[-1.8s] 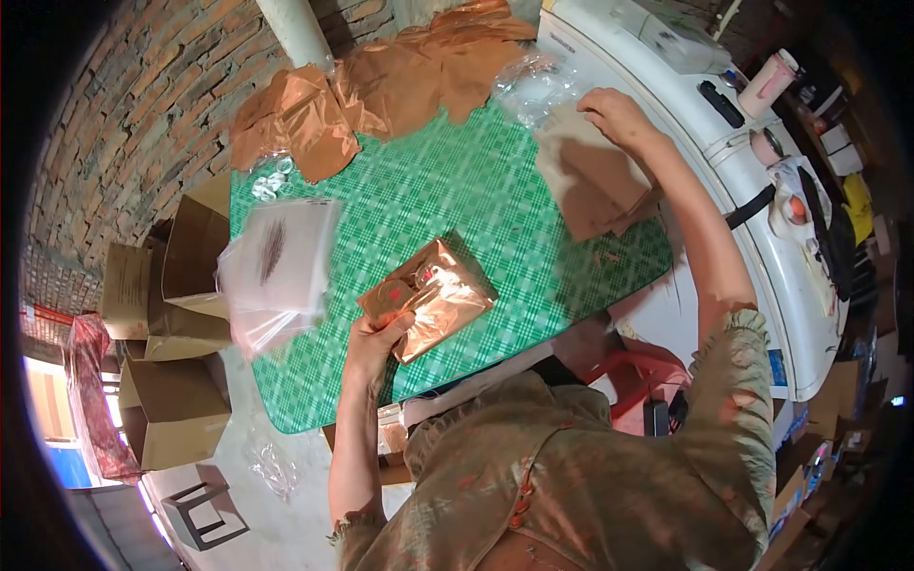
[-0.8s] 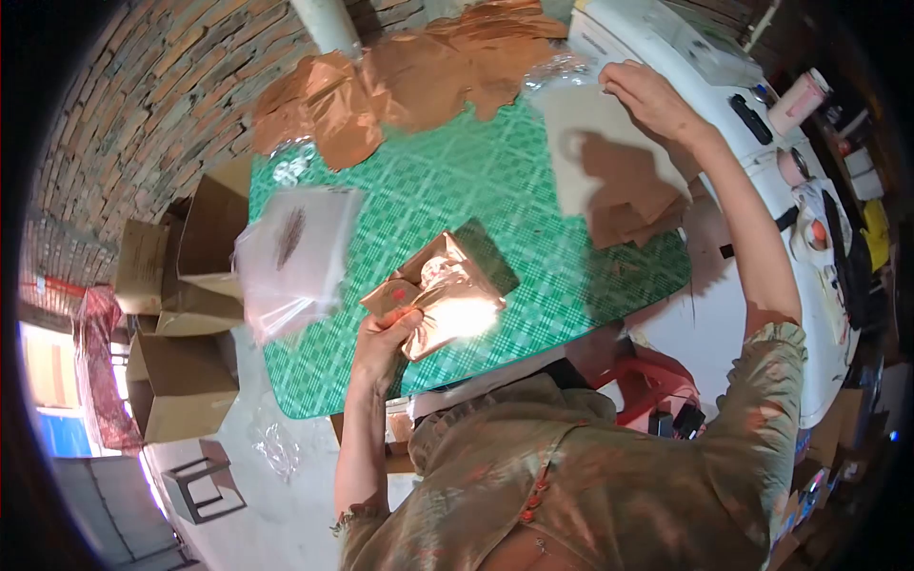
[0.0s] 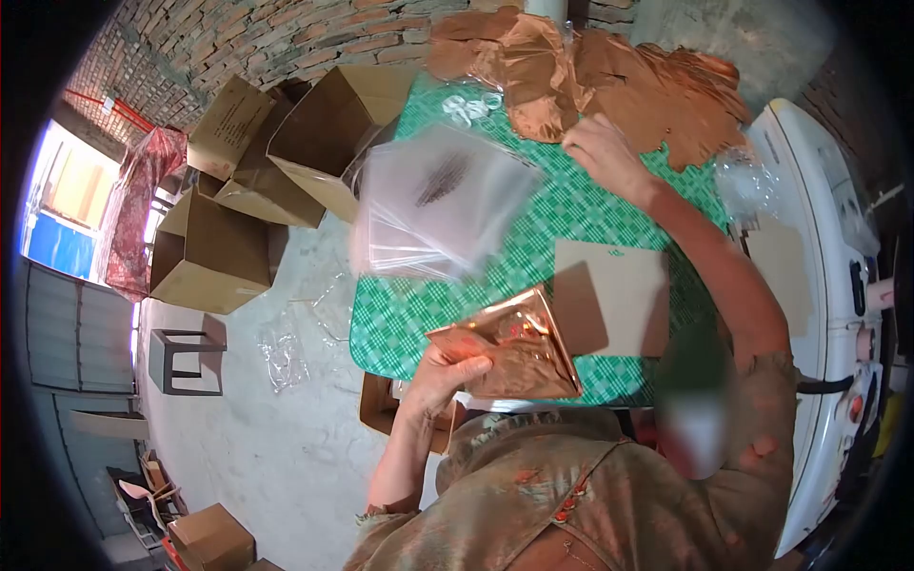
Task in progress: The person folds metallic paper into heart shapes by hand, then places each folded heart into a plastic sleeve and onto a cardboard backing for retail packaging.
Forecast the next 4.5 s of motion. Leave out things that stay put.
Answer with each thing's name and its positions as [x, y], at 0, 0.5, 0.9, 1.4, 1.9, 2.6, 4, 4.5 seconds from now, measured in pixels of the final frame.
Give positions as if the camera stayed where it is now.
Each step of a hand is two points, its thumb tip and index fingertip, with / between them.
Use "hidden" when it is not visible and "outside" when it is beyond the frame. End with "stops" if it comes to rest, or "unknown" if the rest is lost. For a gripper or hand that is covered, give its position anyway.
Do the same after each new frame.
folded copper metallic foil: [517, 350] [499, 358] [505, 354] [530, 300] [598, 243] [621, 254] [616, 315] [610, 305]
small white ribbon coil: hidden hidden [521, 103] [609, 289] [640, 287] [619, 299] hidden hidden
left hand: [484, 362]/[485, 354] [471, 362]/[475, 353] [474, 360]/[476, 357] [504, 319]/[506, 312] [573, 258]/[572, 260] [596, 270]/[593, 257] [581, 368]/[605, 313] [620, 356]/[633, 306]
right hand: [572, 149]/[572, 151] [492, 93]/[488, 90] [518, 94]/[523, 94] [616, 279]/[620, 274] [656, 283]/[653, 278] [650, 300]/[651, 298] [670, 330]/[675, 313] [651, 355]/[657, 332]

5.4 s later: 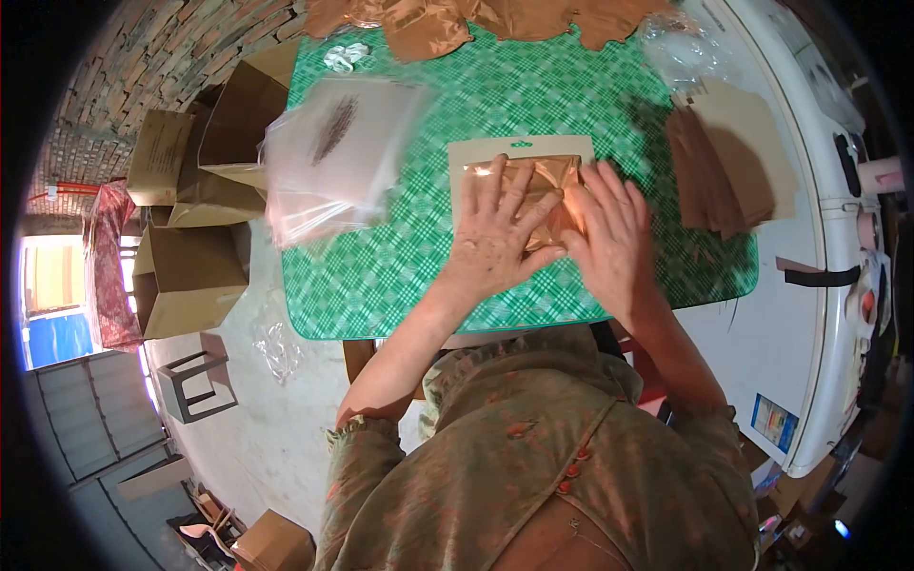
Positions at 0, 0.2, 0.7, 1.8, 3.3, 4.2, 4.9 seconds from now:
folded copper metallic foil: [524, 201] [521, 203] [521, 204] [526, 203] [537, 289] stops
cardboard backing card with hang hole: [523, 194] [523, 194] [523, 194] [523, 194] [540, 290] [539, 282] [540, 282]
left hand: [561, 252]/[554, 195] [553, 242]/[548, 200] [526, 218]/[518, 158] [519, 194]/[510, 149] [557, 292]/[572, 244] [566, 299]/[577, 244] unknown
right hand: [572, 233]/[575, 185] [523, 222]/[536, 157] [536, 214]/[558, 156] [538, 237]/[548, 180] [553, 318]/[522, 322] [595, 272]/[588, 237] [596, 289]/[586, 254]

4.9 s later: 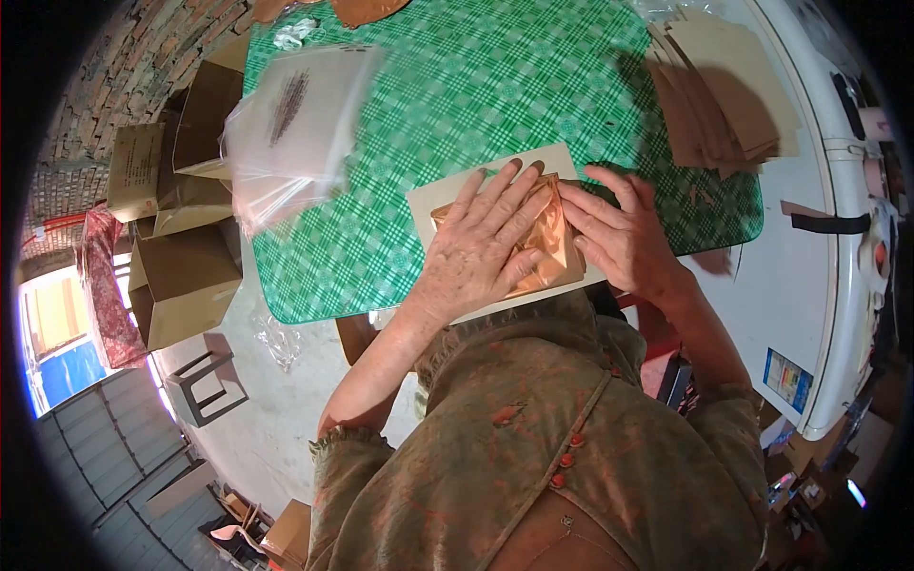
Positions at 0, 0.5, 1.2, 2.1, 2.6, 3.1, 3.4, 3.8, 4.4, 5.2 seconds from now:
right hand: [580, 239]/[565, 200] [578, 236]/[560, 205] [586, 237]/[566, 195] [582, 237]/[565, 195] [580, 237]/[562, 198] [581, 252]/[563, 221] [588, 267]/[572, 239] [582, 280]/[571, 246] [575, 322]/[571, 302] [537, 314]/[530, 318]

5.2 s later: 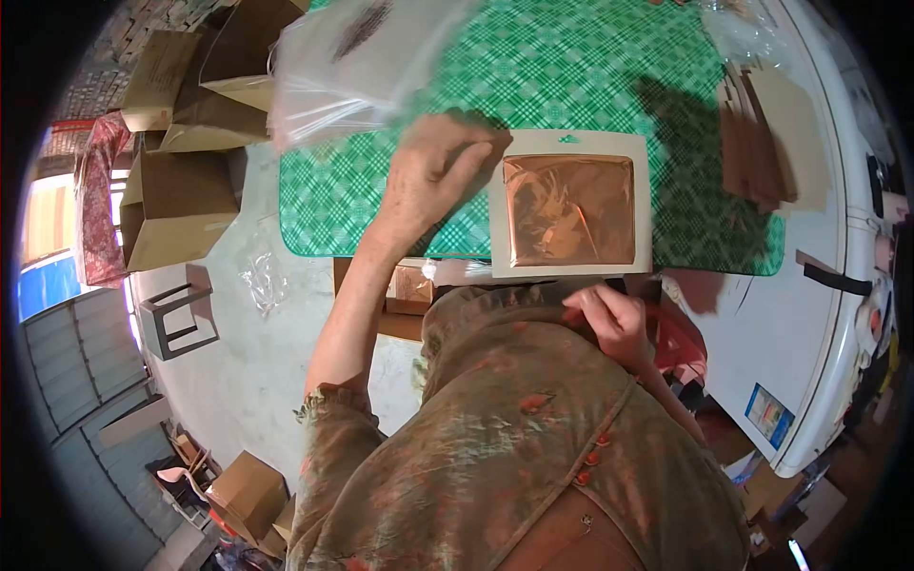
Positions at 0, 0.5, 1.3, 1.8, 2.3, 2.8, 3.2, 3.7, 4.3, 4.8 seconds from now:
folded copper metallic foil: [568, 210] [570, 213] [570, 209] [572, 209] [572, 219] [589, 248] [586, 243] [595, 237] [602, 232] [609, 230]
cardboard backing card with hang hole: [570, 204] [569, 206] [569, 202] [571, 201] [572, 213] [589, 241] [586, 235] [596, 226] [603, 222] [610, 219]
clear plastic sleeve: hidden hidden hidden hidden hidden [361, 42] [369, 44] [375, 41] [374, 41] [359, 18]
left hand: [484, 152]/[486, 139] [517, 158]/[500, 152] [512, 156]/[504, 144] [587, 198]/[595, 136] [588, 219]/[595, 161] [464, 86]/[437, 46] [401, 60]/[387, 54] [396, 52]/[383, 53] [396, 52]/[384, 53] [339, 19]/[334, 10]
right hand: [582, 295]/[569, 299] [523, 271]/[519, 195] [514, 275]/[518, 191] [518, 271]/[532, 208] [602, 282]/[568, 282] [597, 290]/[593, 269] [591, 289]/[590, 268] [600, 282]/[600, 261] [616, 269]/[609, 248] [620, 262]/[614, 240]

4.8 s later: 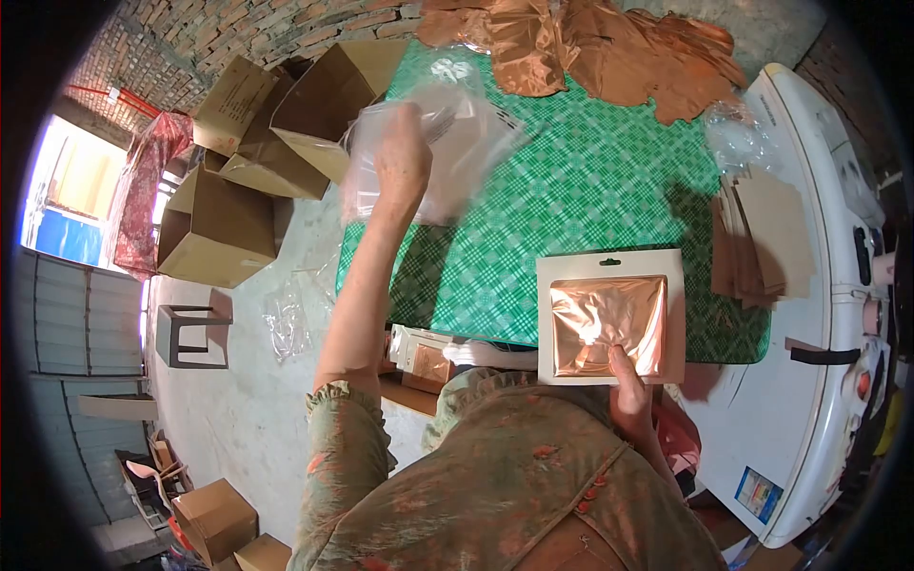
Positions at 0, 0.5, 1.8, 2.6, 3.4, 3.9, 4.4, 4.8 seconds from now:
folded copper metallic foil: [608, 327] [656, 347] [619, 334] [630, 331] [627, 321] [619, 321] [610, 321] [606, 311]
cardboard backing card with hang hole: [610, 318] [658, 339] [624, 331] [631, 327] [627, 317] [620, 316] [613, 316] [609, 304]
clear plastic sleeve: [433, 126] [576, 191] [582, 242] [595, 236] [589, 233] [589, 231] [589, 231] [587, 215]
left hand: [416, 122]/[414, 113] [568, 206]/[550, 191] [603, 271]/[592, 261] [614, 261]/[599, 254] [618, 255]/[603, 253] [619, 267]/[611, 257] [622, 288]/[619, 262] [521, 200]/[516, 197]
right hand: [615, 354]/[612, 336] [654, 374]/[657, 354] [633, 351]/[619, 348] [648, 340]/[635, 339] [646, 331]/[629, 329] [632, 332]/[618, 329] [622, 336]/[608, 322] [618, 333]/[605, 318]

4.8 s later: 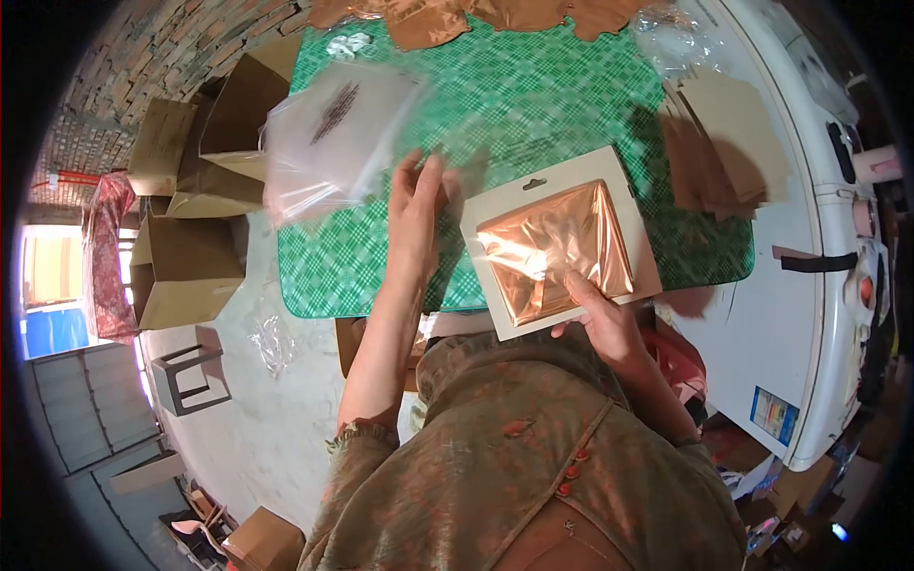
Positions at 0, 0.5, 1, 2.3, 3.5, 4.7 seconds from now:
folded copper metallic foil: [556, 254] [549, 267] [546, 268] [530, 277] [520, 275] [514, 269]
cardboard backing card with hang hole: [557, 246] [549, 257] [545, 259] [532, 268] [518, 271] [514, 263]
clear plastic sleeve: [507, 154] [508, 164] [505, 166] [504, 204] [512, 246] [504, 218]
left hand: [429, 157]/[429, 155] [436, 151]/[441, 153] [438, 151]/[445, 177] [502, 125]/[487, 145] [438, 303]/[418, 273] [464, 316]/[457, 296]
right hand: [573, 276]/[557, 261] [563, 291]/[548, 279] [560, 293]/[541, 286] [549, 299]/[532, 289] [530, 300]/[507, 309] [672, 39]/[667, 37]

